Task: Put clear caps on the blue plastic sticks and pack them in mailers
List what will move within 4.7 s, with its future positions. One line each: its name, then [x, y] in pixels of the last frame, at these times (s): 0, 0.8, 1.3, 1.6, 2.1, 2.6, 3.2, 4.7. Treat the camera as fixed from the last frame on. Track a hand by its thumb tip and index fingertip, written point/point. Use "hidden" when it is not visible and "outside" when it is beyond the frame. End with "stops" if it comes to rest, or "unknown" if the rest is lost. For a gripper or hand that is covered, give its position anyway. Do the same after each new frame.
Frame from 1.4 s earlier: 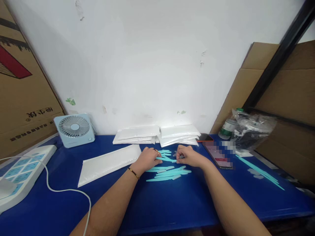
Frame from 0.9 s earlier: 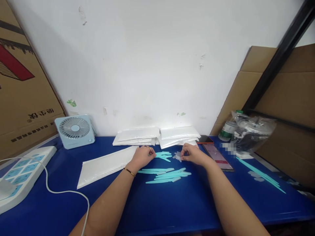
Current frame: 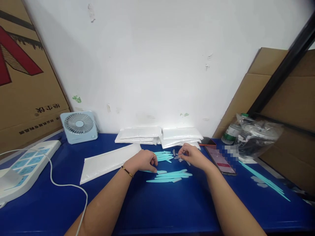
blue plastic stick: [172, 173] [172, 173] [172, 157] [163, 157] hidden hidden hidden hidden
blue plastic stick: [171, 177] [171, 177] [171, 177] [171, 177] [168, 171] [162, 157] hidden hidden
blue plastic stick: [176, 175] [176, 175] [176, 175] [176, 175] [176, 175] [170, 173] [162, 156] hidden
blue plastic stick: [164, 180] [164, 180] [164, 180] [164, 180] [164, 180] [164, 180] [164, 180] [162, 154]
clear plastic cap: [177, 180] [177, 180] [177, 180] [177, 180] [177, 180] [177, 180] [177, 180] [178, 151]
clear plastic cap: [188, 174] [188, 174] [188, 174] [188, 174] [188, 174] [184, 175] [182, 155] hidden
clear plastic cap: [184, 170] [184, 170] [183, 160] [183, 155] hidden hidden hidden hidden
clear plastic cap: [185, 176] [185, 176] [185, 176] [185, 176] [178, 169] hidden hidden hidden
left hand: [156, 172]/[156, 166] [166, 164]/[164, 163] [164, 159]/[162, 158] [159, 153]/[157, 156] [172, 169]/[169, 172] [165, 160]/[163, 160] [161, 154]/[160, 155] [160, 151]/[160, 153]
right hand: [179, 155]/[180, 156] [184, 169]/[183, 166] [183, 162]/[183, 161] [183, 157]/[183, 157] [183, 171]/[183, 170] [185, 175]/[184, 169] [183, 156]/[183, 155] [178, 147]/[178, 150]

